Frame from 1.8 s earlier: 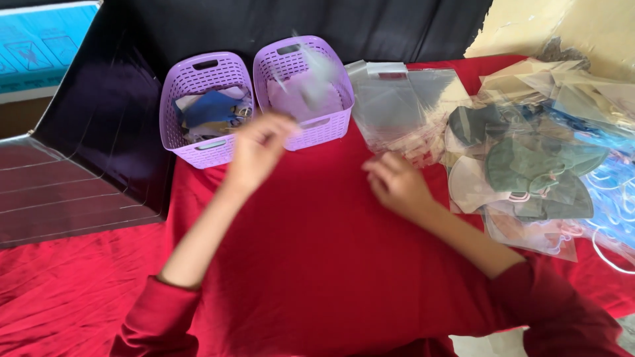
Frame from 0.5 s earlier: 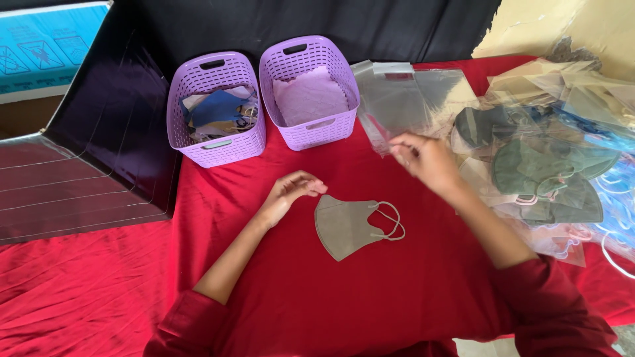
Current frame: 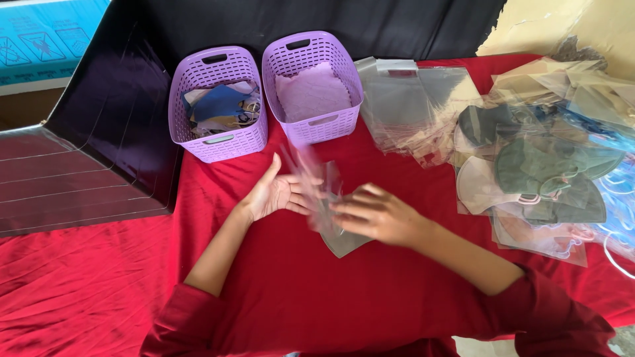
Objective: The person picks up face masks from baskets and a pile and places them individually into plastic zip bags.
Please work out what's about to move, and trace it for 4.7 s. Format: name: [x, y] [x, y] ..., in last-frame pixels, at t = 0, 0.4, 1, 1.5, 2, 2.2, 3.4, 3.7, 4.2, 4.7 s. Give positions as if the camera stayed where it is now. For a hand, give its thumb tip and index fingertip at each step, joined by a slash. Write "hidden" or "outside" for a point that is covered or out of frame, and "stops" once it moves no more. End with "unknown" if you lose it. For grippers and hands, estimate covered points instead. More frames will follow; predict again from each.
grey face mask: [343, 234] [343, 234] [343, 234] [343, 234] [343, 234] [343, 234] [383, 159] [376, 161] [355, 154] [377, 141]
clear plastic bag: [316, 188] [318, 194] [327, 187] [320, 197] [316, 213] [316, 213] [316, 214] [301, 215] [313, 213] [340, 205]
left hand: [273, 156]/[322, 183] [298, 176]/[323, 182] [301, 168]/[321, 180] [307, 188]/[316, 184] [318, 188]/[321, 191] [317, 192]/[319, 186] [316, 197]/[301, 169] [310, 197]/[296, 183] [316, 190]/[309, 173] [335, 205]/[336, 166]
right hand: [347, 220]/[342, 222] [365, 194]/[358, 195] [390, 170]/[385, 167] [424, 153]/[424, 143] [362, 198]/[363, 189] [352, 214]/[353, 200] [409, 161]/[403, 157] [406, 155]/[399, 150] [389, 156]/[387, 146] [396, 137]/[399, 121]

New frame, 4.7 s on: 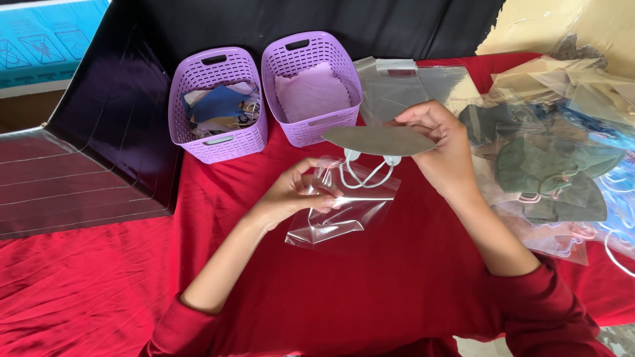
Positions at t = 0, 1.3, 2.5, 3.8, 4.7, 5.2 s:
grey face mask: [377, 141] [356, 164] [336, 196] [330, 218] [317, 191] [317, 191]
clear plastic bag: [340, 204] [331, 200] [331, 201] [330, 208] [317, 182] [317, 182]
left hand: [335, 205]/[336, 166] [331, 188]/[335, 175] [329, 184]/[337, 189] [340, 185]/[352, 191] [289, 156]/[275, 147] [324, 189]/[307, 164]
right hand: [396, 136]/[398, 121] [379, 174]/[362, 158] [356, 176]/[357, 171] [348, 190]/[352, 191] [351, 162]/[344, 142] [318, 215]/[324, 176]

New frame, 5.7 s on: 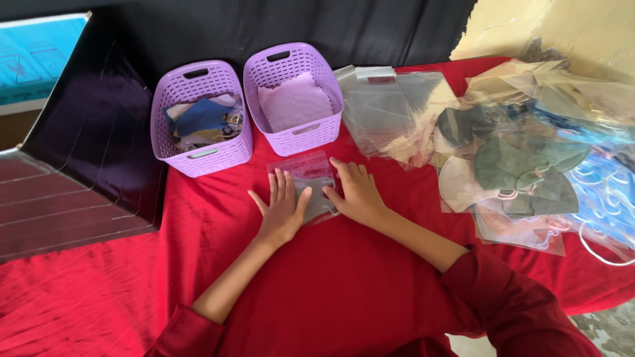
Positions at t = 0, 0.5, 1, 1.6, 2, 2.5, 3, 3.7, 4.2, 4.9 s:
grey face mask: [313, 195] [382, 164] [529, 153] [524, 159] stops
blue face mask: [201, 116] [201, 116] [201, 116] [201, 116] [201, 116] [210, 115] [189, 102] [343, 214] [340, 224] [340, 224]
clear plastic bag: [306, 187] [381, 152] [533, 149] [527, 154] stops
left hand: [310, 189]/[288, 172] [306, 188]/[297, 171] [313, 192]/[301, 173] [264, 157]/[257, 140] [206, 141]/[199, 127] [202, 131]/[197, 128] [184, 115]/[171, 100] [338, 233]/[360, 222] [328, 224]/[337, 210] [265, 183]/[319, 201]
right hand: [327, 190]/[331, 160] [407, 154]/[421, 116] [547, 157]/[571, 113] [350, 221]/[338, 196] [350, 219]/[338, 196] [350, 219]/[338, 195] [349, 219]/[338, 196] [386, 168]/[383, 165] [397, 152]/[397, 152] [341, 232]/[339, 236]

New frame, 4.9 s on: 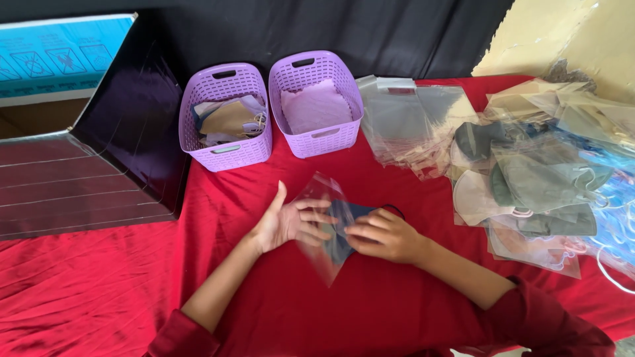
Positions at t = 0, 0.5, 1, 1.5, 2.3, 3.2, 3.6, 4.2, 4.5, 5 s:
blue face mask: [347, 226] [347, 226] [355, 208] [388, 146] [344, 134] [329, 173] [335, 178] [342, 207] [335, 226] [334, 241]
clear plastic bag: [322, 228] [321, 222] [315, 219] [321, 222] [332, 242] [334, 236] [333, 231] [329, 242] [327, 242] [335, 252]
left hand: [280, 184]/[330, 206] [314, 209]/[321, 207] [306, 204]/[311, 201] [312, 207]/[320, 202] [320, 232]/[335, 217] [322, 227]/[330, 212] [325, 221]/[334, 203] [324, 231]/[333, 218] [321, 224]/[326, 228] [324, 217]/[335, 226]
right hand: [351, 237]/[349, 240] [359, 216]/[358, 206] [366, 225]/[363, 220] [411, 156]/[408, 145] [355, 140]/[353, 127] [345, 180]/[341, 167] [347, 187]/[344, 169] [356, 201]/[347, 190] [345, 213]/[329, 192] [332, 205]/[322, 196]

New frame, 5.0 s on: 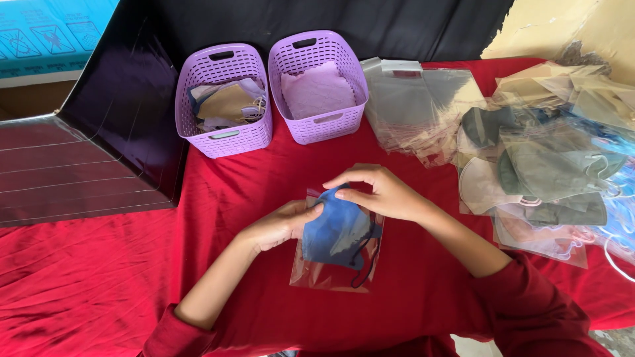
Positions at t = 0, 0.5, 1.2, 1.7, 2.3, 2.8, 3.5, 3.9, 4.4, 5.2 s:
blue face mask: [336, 230] [335, 234] [335, 208] [335, 208] [443, 149] [548, 164] stops
beige face mask: [225, 103] [225, 103] [225, 103] [225, 103] [225, 103] [225, 103] [225, 103] [225, 103] [230, 86] [370, 228]
clear plastic bag: [337, 241] [337, 230] [338, 204] [338, 204] [445, 151] [550, 165] stops
left hand: [327, 205]/[338, 215] [320, 197]/[331, 204] [316, 186]/[291, 156] [344, 220]/[324, 182] [334, 209]/[318, 174] [337, 210]/[319, 176] [233, 114]/[222, 98] [225, 119]/[206, 112] [196, 86]/[193, 90] [354, 199]/[355, 198]
right hand: [336, 194]/[325, 185] [332, 193]/[330, 190] [339, 181]/[337, 148] [338, 192]/[339, 158] [476, 144]/[507, 89] [506, 145]/[526, 126] [343, 218]/[334, 194] [343, 218]/[334, 194] [353, 204]/[345, 180] [408, 143]/[410, 142]

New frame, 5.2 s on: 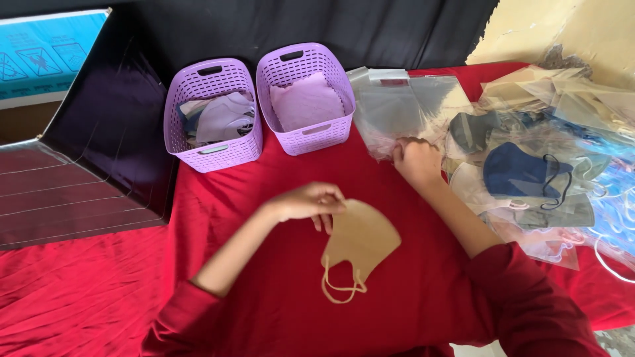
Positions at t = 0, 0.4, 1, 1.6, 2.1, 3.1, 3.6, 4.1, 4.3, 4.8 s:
beige face mask: [359, 236] [359, 240] [359, 240] [359, 240] [359, 240] [400, 185] [446, 145] [448, 169] [453, 164] [437, 175]
clear plastic bag: hidden [397, 123] [391, 126] [304, 209] [317, 191] [317, 191] [347, 219] [361, 244] [365, 235] [377, 242]
left hand: [343, 207]/[344, 206] [331, 188]/[336, 186] [324, 182]/[334, 184] [275, 157]/[329, 183] [309, 180]/[319, 169] [311, 182]/[319, 164] [337, 214]/[354, 192] [357, 238]/[376, 221] [361, 239]/[375, 218] [364, 254]/[382, 225]
right hand: [397, 149]/[399, 147] [410, 140]/[405, 135] [391, 158]/[396, 155] [341, 206]/[337, 209] [358, 183]/[345, 164] [416, 176]/[424, 179] [465, 144]/[468, 136] [487, 159]/[479, 150] [493, 160]/[489, 151] [461, 164]/[452, 159]

